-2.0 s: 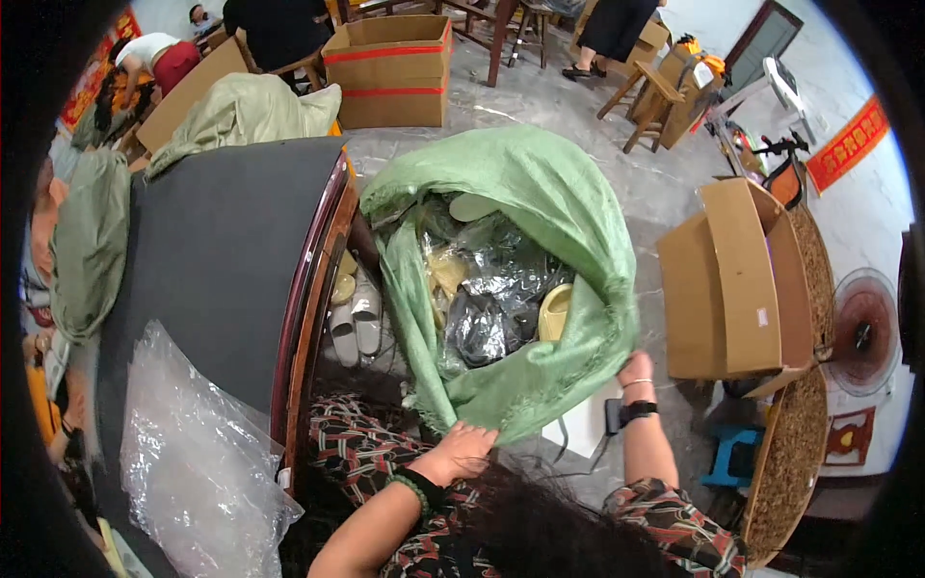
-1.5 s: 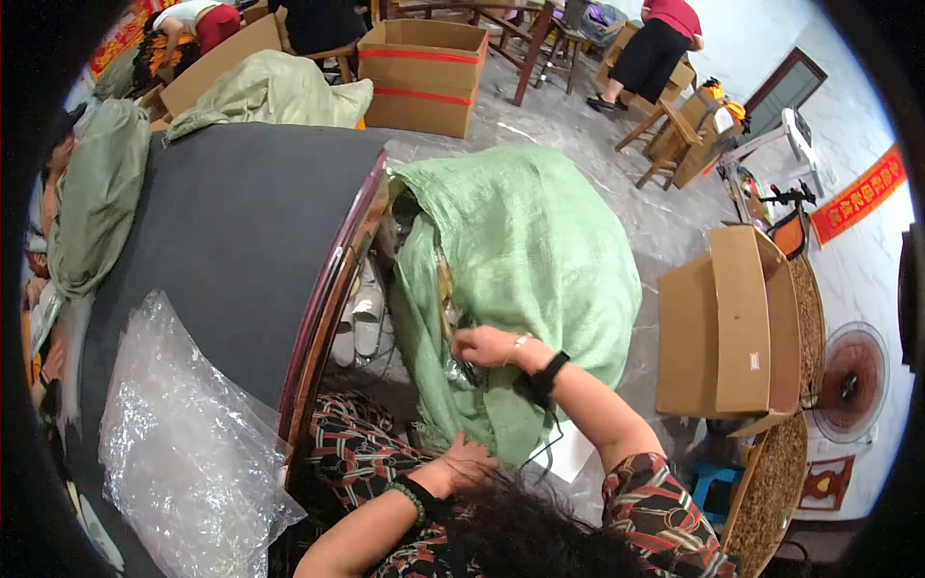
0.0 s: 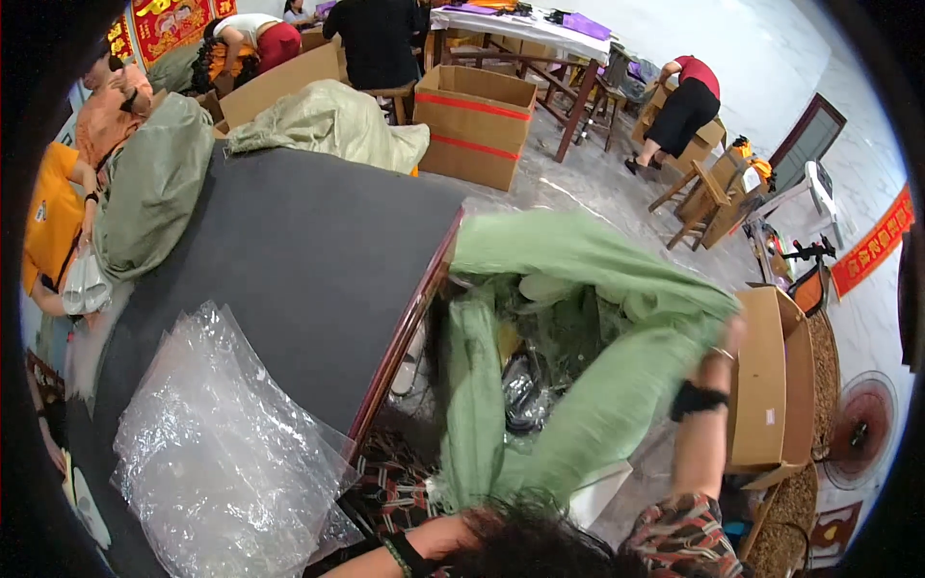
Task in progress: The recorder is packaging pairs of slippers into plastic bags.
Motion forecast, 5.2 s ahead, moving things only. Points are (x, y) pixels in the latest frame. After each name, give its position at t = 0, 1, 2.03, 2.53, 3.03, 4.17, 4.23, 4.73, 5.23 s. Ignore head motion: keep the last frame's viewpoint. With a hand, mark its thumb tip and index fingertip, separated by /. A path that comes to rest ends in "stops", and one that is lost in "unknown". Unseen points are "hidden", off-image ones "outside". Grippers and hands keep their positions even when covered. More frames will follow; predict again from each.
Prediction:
green woven sack: (571, 347) (569, 335) (573, 350) (573, 373) (580, 364) hidden hidden hidden (581, 359)
left hand: (478, 544)/(501, 540) (427, 549)/(442, 549) (469, 548)/(482, 534) (430, 513)/(419, 495) (502, 516)/(513, 511) (377, 555)/(376, 537) (373, 552)/(373, 534) (375, 531)/(377, 514) (553, 502)/(566, 488)
right hand: (723, 315)/(716, 309) (553, 300)/(554, 263) (745, 306)/(732, 296) (691, 397)/(685, 391) (690, 403)/(706, 396) (216, 426)/(192, 415) (210, 420)/(188, 409) (190, 368)/(178, 358) (657, 187)/(671, 158)

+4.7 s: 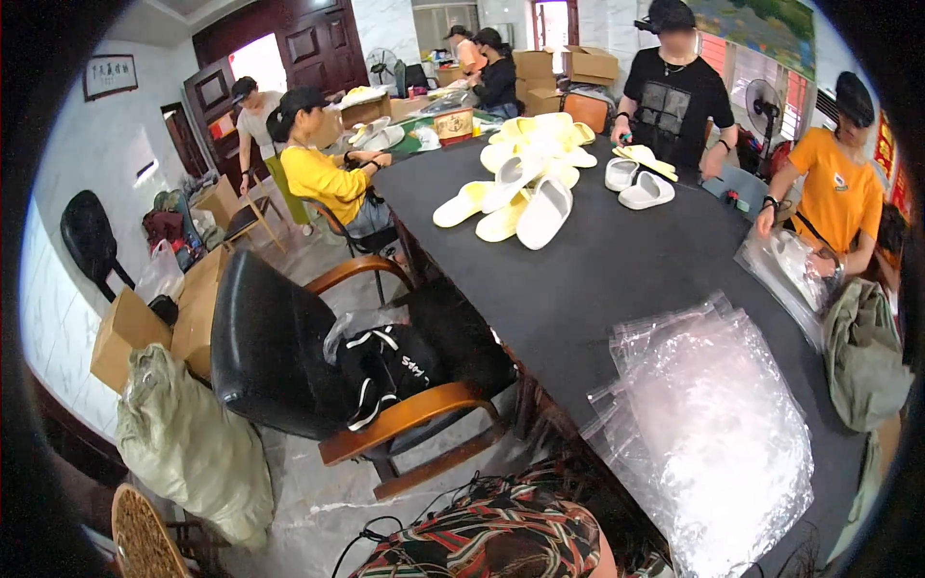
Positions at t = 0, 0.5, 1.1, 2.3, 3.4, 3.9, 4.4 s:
pair of yellow slippers: hidden hidden outside hidden (717, 440) (708, 434) (709, 448)
clear plastic bag: hidden hidden outside hidden (717, 445) (707, 440) (708, 450)
left hand: (597, 532)/(607, 537) outside outside outside (650, 395)/(664, 365) (654, 384)/(648, 350) (647, 370)/(644, 358)

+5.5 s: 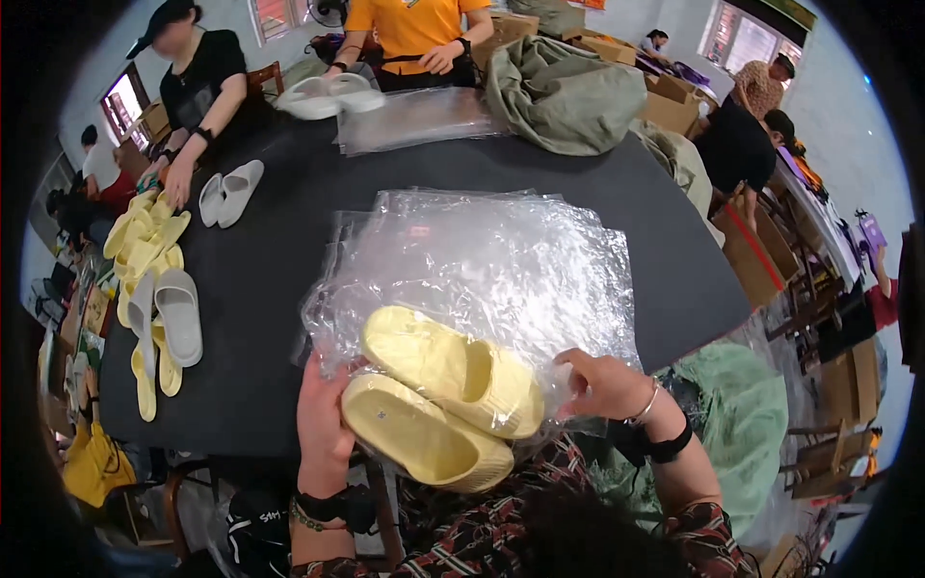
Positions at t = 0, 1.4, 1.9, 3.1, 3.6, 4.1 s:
pair of yellow slippers: (441, 400) (470, 335) (504, 347) (501, 328) (501, 328) (491, 329)
clear plastic bag: (441, 383) (470, 338) (485, 341) (523, 314) (523, 314) (483, 331)
left hand: (347, 367)/(336, 332) (368, 269)/(364, 279) (304, 261)/(322, 285) (313, 280)/(315, 264) (321, 308)/(342, 315) (396, 337)/(411, 327)
right hand: (563, 403)/(566, 371) (576, 380)/(576, 325) (610, 345)/(608, 304) (607, 269)/(616, 249) (676, 388)/(676, 380) (610, 400)/(628, 369)

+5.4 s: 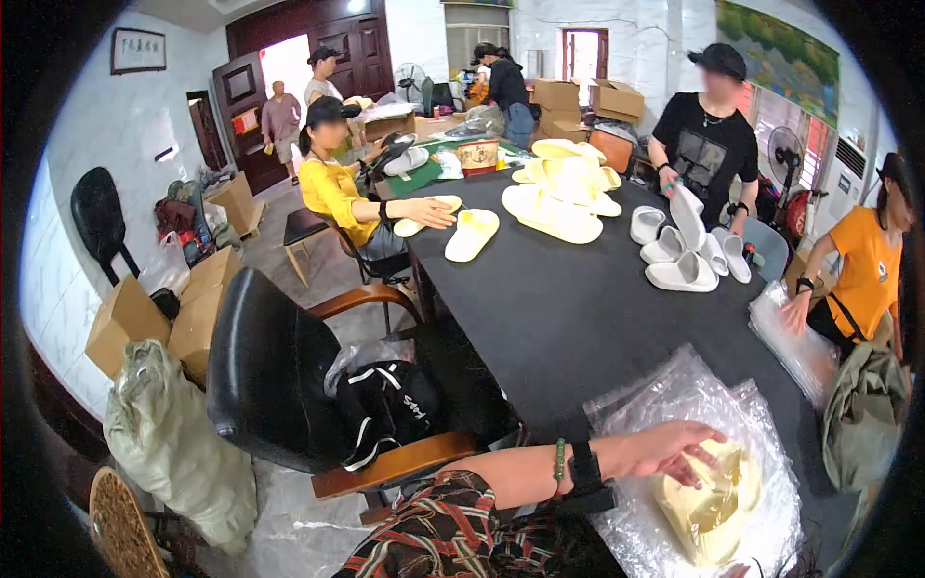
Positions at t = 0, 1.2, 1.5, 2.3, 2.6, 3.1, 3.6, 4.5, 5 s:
pair of yellow slippers: (708, 499) (717, 513) (700, 517) (634, 375) (747, 356) (711, 456) (599, 326) (484, 245) (484, 245)
clear plastic bag: (701, 484) (690, 511) (682, 519) (681, 513) (677, 515) (680, 516) (688, 506) stops
left hand: (708, 426)/(717, 437) (689, 438)/(699, 448) (672, 511)/(719, 490) (645, 382)/(659, 384) (748, 358)/(771, 347) (723, 457)/(740, 453) (609, 314)/(624, 299) (658, 556)/(689, 526) (648, 544)/(681, 515)
right hand: outside/(724, 568) outside/(740, 574) outside outside (708, 576)/(727, 572) outside/(721, 571) outside/(727, 576) outside outside

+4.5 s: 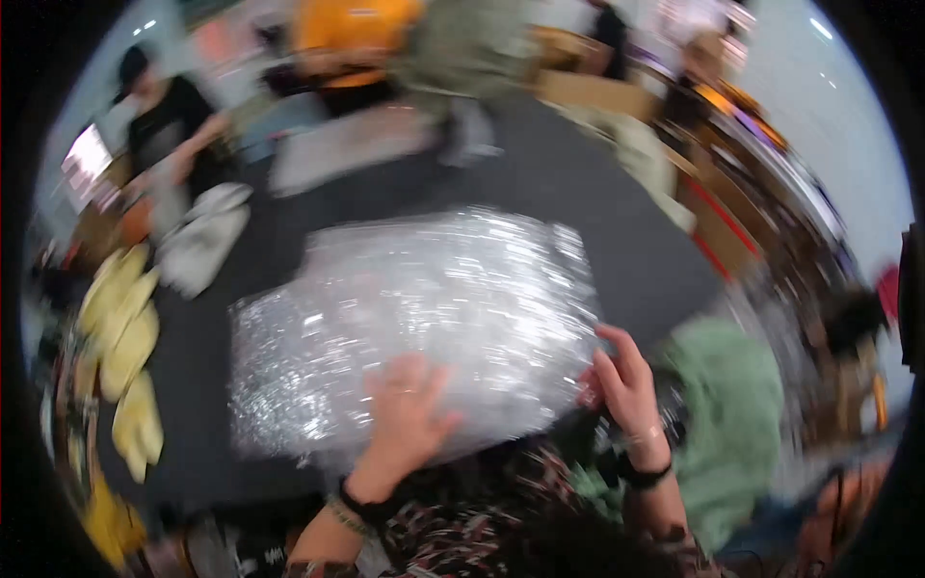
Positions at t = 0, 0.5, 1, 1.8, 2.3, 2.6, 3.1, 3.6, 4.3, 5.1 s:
pair of black slippers: (665, 407) (665, 407) (668, 404) (744, 362) (355, 361) (359, 356) (357, 359) (324, 385) (287, 440) (107, 433)
clear plastic bag: hidden (649, 418) (656, 412) (746, 352) (421, 331) (412, 341) (430, 335) (413, 355) (398, 353) (428, 336)
left hand: (459, 414)/(442, 369) (443, 416)/(428, 368) (454, 417)/(439, 372) (469, 420)/(461, 379) (286, 389)/(304, 356) (317, 393)/(314, 374) (352, 356)/(350, 356) (297, 365)/(315, 352) (389, 364)/(360, 358) (142, 401)/(131, 406)
right hand: (607, 356)/(608, 333) (655, 455)/(660, 452) (659, 420)/(655, 416) (755, 352)/(752, 326) (520, 252)/(515, 229) (502, 265)/(506, 263) (528, 250)/(528, 262) (535, 304)/(551, 277) (537, 345)/(532, 297) (544, 349)/(540, 299)

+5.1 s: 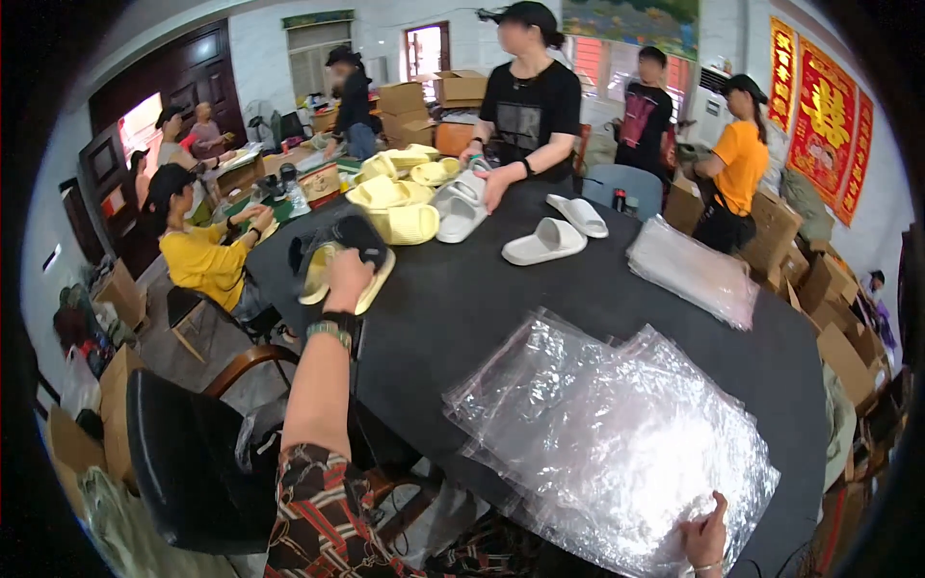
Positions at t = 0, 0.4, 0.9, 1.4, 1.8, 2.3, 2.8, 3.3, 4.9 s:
pair of black slippers: (338, 251) (441, 304) (441, 304) (441, 304) (441, 304) (441, 304) (441, 304) (441, 304) hidden
clear plastic bag: (636, 455) (636, 456) (675, 469) (664, 460) (651, 452) (645, 455) (643, 461) (652, 466) (681, 478)
left hand: (380, 265)/(363, 256) (554, 385)/(538, 357) (620, 384)/(609, 369) (586, 364)/(587, 349) (577, 365)/(581, 352) (579, 351)/(579, 353) (561, 344)/(560, 340) (535, 436)/(512, 391) (654, 502)/(686, 463)
right hand: (689, 529)/(721, 495) (700, 518)/(736, 483) (717, 511)/(754, 477) (726, 491)/(743, 468) (733, 437)/(740, 426) (731, 408)/(718, 424) (737, 447)/(742, 440) (730, 491)/(738, 468) (683, 532)/(712, 497)

